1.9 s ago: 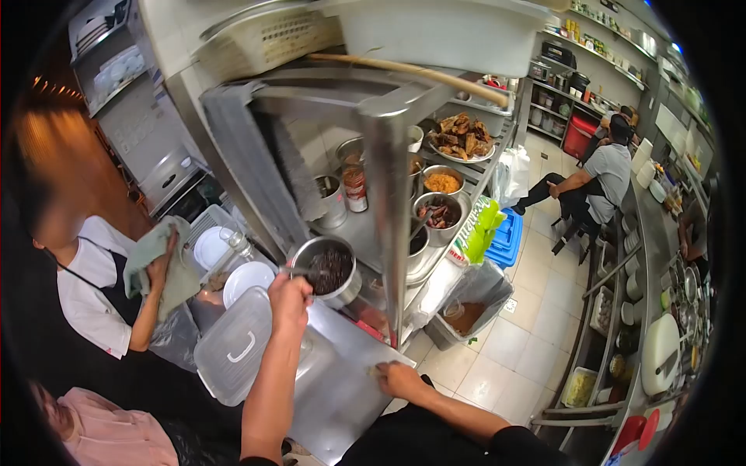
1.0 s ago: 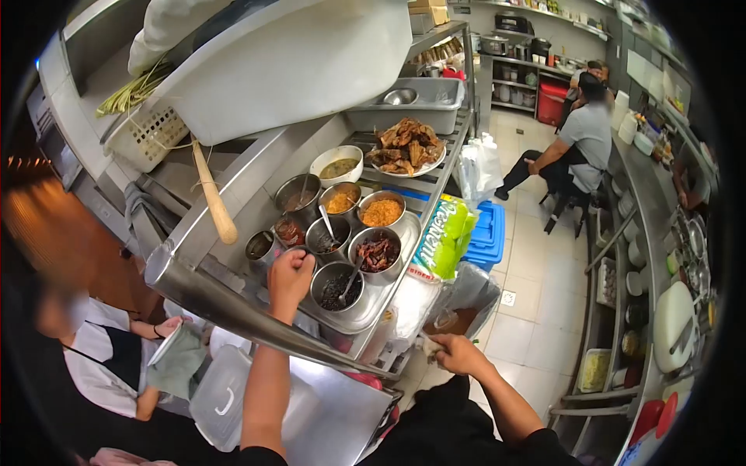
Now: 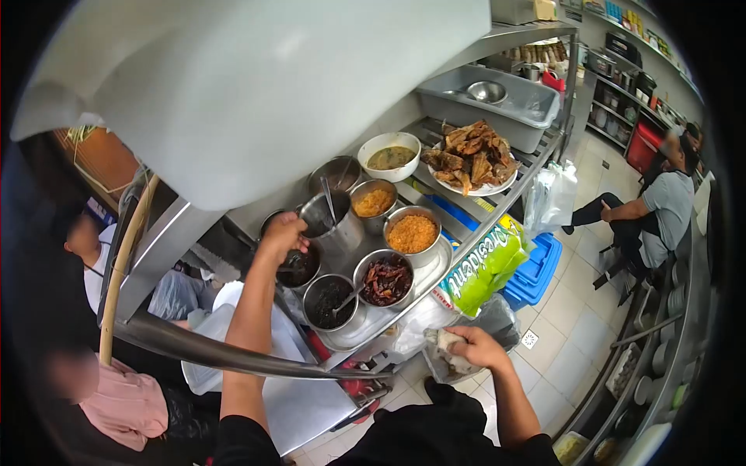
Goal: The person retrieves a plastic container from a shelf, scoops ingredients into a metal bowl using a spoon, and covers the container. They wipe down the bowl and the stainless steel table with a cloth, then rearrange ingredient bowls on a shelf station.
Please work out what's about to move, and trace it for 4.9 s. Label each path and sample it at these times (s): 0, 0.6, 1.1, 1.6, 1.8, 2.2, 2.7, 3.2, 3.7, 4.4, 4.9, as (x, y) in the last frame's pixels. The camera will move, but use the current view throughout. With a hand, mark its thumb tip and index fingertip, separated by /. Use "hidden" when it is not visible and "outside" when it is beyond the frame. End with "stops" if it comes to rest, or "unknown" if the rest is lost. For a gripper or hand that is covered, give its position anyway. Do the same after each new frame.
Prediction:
steel cup of dark sauce: (332, 225) (247, 300) (244, 383) (274, 407) (274, 410) (273, 416) (287, 414) (283, 420) (266, 421) (269, 425) (274, 424)
beige wiping cloth: (450, 349) (323, 233) hidden hidden hidden hidden (341, 255) (332, 231) (323, 440) (283, 402) (265, 408)
metal spoon: (329, 200) (235, 274) (227, 366) (260, 395) (259, 399) (257, 405) (270, 404) (267, 416) (253, 415) (254, 421) (258, 416)
left hand: (304, 222)/(301, 225) (219, 306)/(218, 311) (225, 390)/(221, 398) (256, 416)/(254, 421) (257, 418)/(255, 424) (258, 425)/(256, 431) (273, 425)/(271, 431) (275, 432)/(274, 437) (260, 429)/(261, 436) (260, 436)/(262, 439) (260, 418)/(257, 417)
right hand: (452, 345)/(444, 328) (332, 230)/(331, 220) (341, 243)/(344, 238) (348, 244)/(346, 241) (339, 246)/(336, 241) (348, 244)/(342, 240) (346, 254)/(342, 252) (340, 236)/(325, 222) (336, 432)/(320, 414) (293, 417)/(290, 415) (262, 410)/(259, 406)

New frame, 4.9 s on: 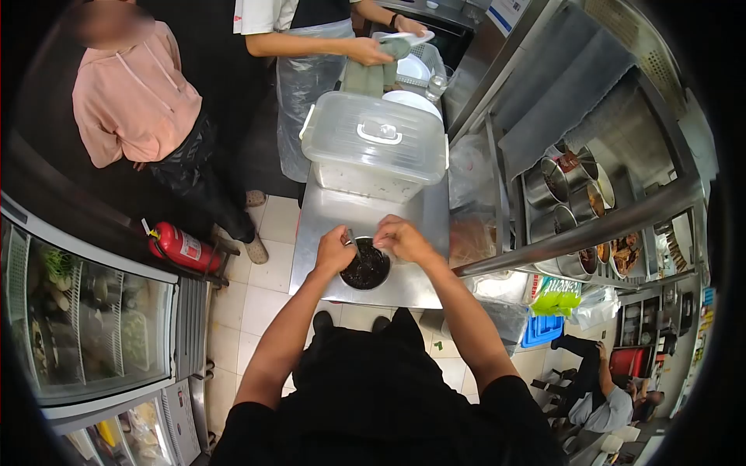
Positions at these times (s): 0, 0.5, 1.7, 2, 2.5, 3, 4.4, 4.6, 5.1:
steel cup of dark sauce: (365, 263) (367, 252) (361, 242) (356, 254) (340, 233) (300, 235) (358, 263) (362, 264) (365, 265)
beige wiping cloth: (387, 242) (397, 248) (390, 272) (381, 255) (401, 265) (367, 236) (424, 254) stops
metal spoon: (352, 240) hidden hidden hidden (370, 227) (287, 219) (381, 278) (385, 276) (376, 275)
left hand: (351, 244)/(347, 239) (344, 255)/(341, 250) (341, 245)/(337, 242) (345, 231)/(347, 226) (323, 244)/(315, 240) (292, 252)/(278, 240) (346, 269)/(338, 262) (342, 263)/(335, 265) (348, 276)/(341, 279)
right hand: (380, 241)/(382, 235) (387, 253)/(391, 237) (383, 240)/(387, 229) (368, 237)/(367, 223) (412, 242)/(422, 233) (350, 237)/(376, 212) (384, 285)/(383, 277) (395, 276)/(392, 271) (385, 274)/(385, 270)

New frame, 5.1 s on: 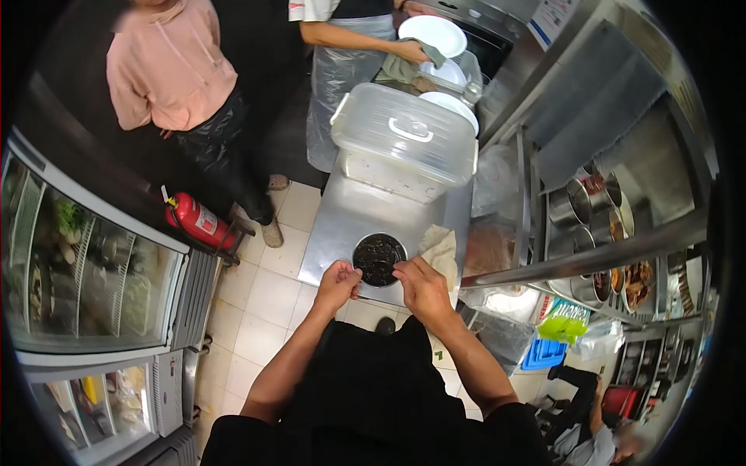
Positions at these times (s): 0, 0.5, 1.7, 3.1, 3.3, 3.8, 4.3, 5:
steel cup of dark sauce: (379, 260) (380, 256) (306, 245) (617, 236) (606, 238) (596, 230) stops
steel cup of golden crumbs: hidden hidden hidden (625, 241) (625, 241) (613, 230) (651, 236) (439, 307)
beige wiping cloth: (439, 254) (436, 247) (375, 275) (494, 369) (497, 368) (496, 363) (489, 381) (458, 286)
metal spoon: (389, 269) hidden (301, 260) hidden hidden hidden hidden hidden
left hand: (360, 267)/(354, 270) (358, 265)/(349, 266) (286, 255)/(284, 248) (611, 221)/(611, 215) (602, 225)/(601, 211) (604, 213)/(601, 201) (646, 220)/(640, 223) (404, 300)/(396, 309)
right hand: (399, 269)/(399, 265) (404, 272)/(421, 247) (386, 287)/(385, 277) (520, 368)/(516, 366) (521, 366)/(517, 364) (522, 362)/(518, 359) (511, 372)/(508, 370) (470, 294)/(473, 289)

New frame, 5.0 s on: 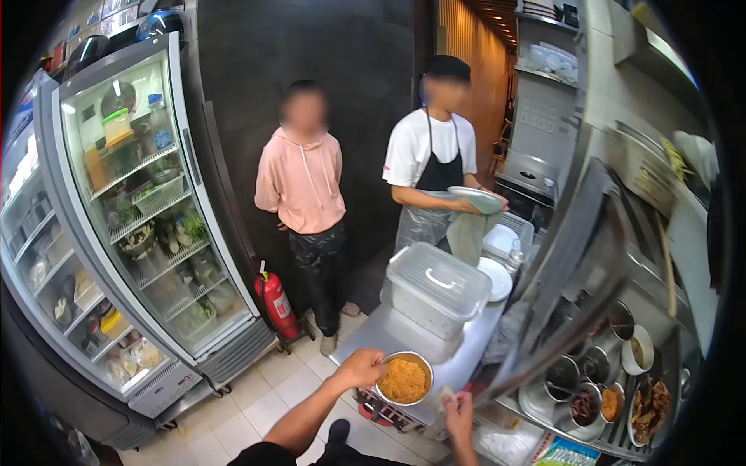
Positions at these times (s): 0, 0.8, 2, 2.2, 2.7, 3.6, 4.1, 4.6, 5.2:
steel cup of golden crumbs: (404, 379) (376, 360) (384, 359) (383, 358) (388, 360) (395, 355) (388, 359) (388, 358) (374, 329)
beige wiping cloth: (448, 403) (427, 366) (417, 356) (412, 355) (423, 353) (418, 357) hidden hidden (399, 366)
left hand: (384, 368)/(377, 373) (364, 350)/(356, 352) (377, 338)/(377, 340) (375, 342)/(376, 340) (380, 343)/(381, 341) (381, 341)/(380, 339) (387, 340)/(388, 338) (382, 339)/(382, 337) (352, 328)/(351, 325)
right hand: (445, 397)/(450, 397) (443, 374)/(444, 376) (422, 351)/(423, 350) (412, 348)/(411, 343) (399, 349)/(405, 343) (412, 353)/(421, 348) (400, 346)/(404, 340) (405, 345)/(409, 341) (419, 354)/(426, 355)

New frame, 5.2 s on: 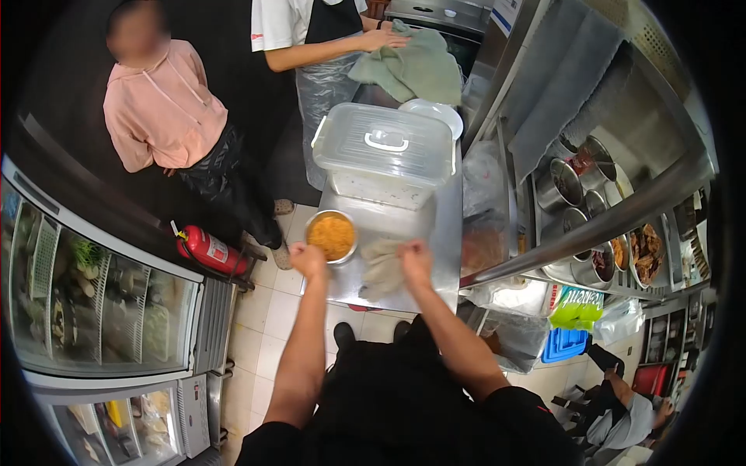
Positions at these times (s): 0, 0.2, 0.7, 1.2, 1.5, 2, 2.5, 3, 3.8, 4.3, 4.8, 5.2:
steel cup of golden crumbs: (331, 236) (276, 267) (274, 273) (300, 261) (364, 235) (347, 238) (340, 263) (353, 258) (625, 358) (648, 191) (633, 283) (510, 357)
beige wiping cloth: (384, 267) (414, 258) (342, 276) (472, 310) (387, 261) (380, 208) (379, 254) (411, 315) (527, 386) (553, 393) (640, 231) (593, 202)
left hand: (305, 246)/(302, 244) (262, 278)/(255, 275) (261, 289)/(247, 282) (289, 279)/(276, 267) (350, 256)/(346, 248) (331, 262)/(329, 241) (317, 274)/(318, 253) (334, 269)/(329, 243) (625, 347)/(631, 330) (647, 185)/(645, 175) (631, 279)/(634, 268) (502, 384)/(491, 364)
right hand: (400, 244)/(407, 241) (425, 241)/(448, 229) (317, 297)/(310, 269) (471, 311)/(476, 300) (382, 280)/(409, 253) (386, 201)/(379, 192) (374, 232)/(354, 231) (433, 293)/(416, 289) (538, 366)/(528, 366) (566, 382)/(557, 381) (646, 234)/(642, 224) (594, 181)/(590, 173)

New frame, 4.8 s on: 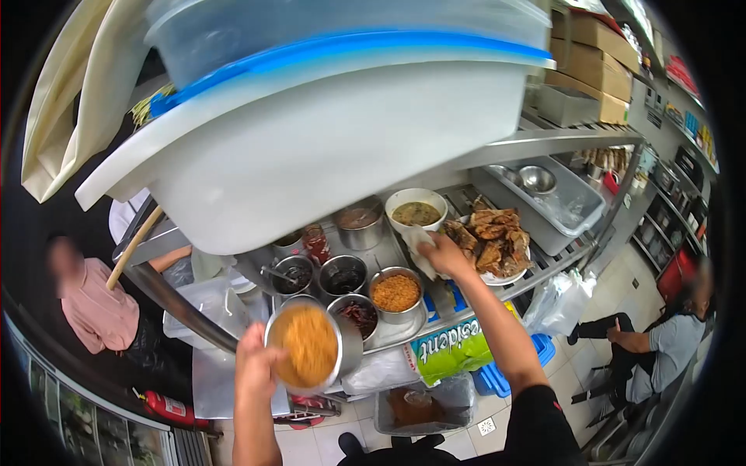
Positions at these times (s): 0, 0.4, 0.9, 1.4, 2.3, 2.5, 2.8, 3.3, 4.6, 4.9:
steel cup of golden crumbs: (310, 345) (261, 433) (275, 434) (277, 437) (275, 447) (276, 446) (281, 435) (329, 256) (365, 247) (365, 247)
beige wiping cloth: (418, 247) (383, 252) (376, 262) hidden hidden (386, 256) (385, 258) (455, 272) (457, 317) (408, 336)
left hand: (283, 346)/(271, 336) (251, 452)/(238, 436) (255, 451)/(244, 435) (259, 443)/(250, 430) (262, 458)/(252, 448) (261, 454)/(250, 443) (269, 440)/(262, 431) (305, 265)/(300, 257) (320, 291)/(313, 285) (319, 371)/(322, 375)
right hand: (423, 245)/(423, 236) (365, 234)/(365, 228) (384, 254)/(369, 255) (380, 249)/(376, 247) (376, 242)/(373, 237) (381, 247)/(378, 244) (392, 272)/(386, 270) (470, 290)/(458, 280) (470, 340)/(455, 322) (403, 360)/(398, 336)

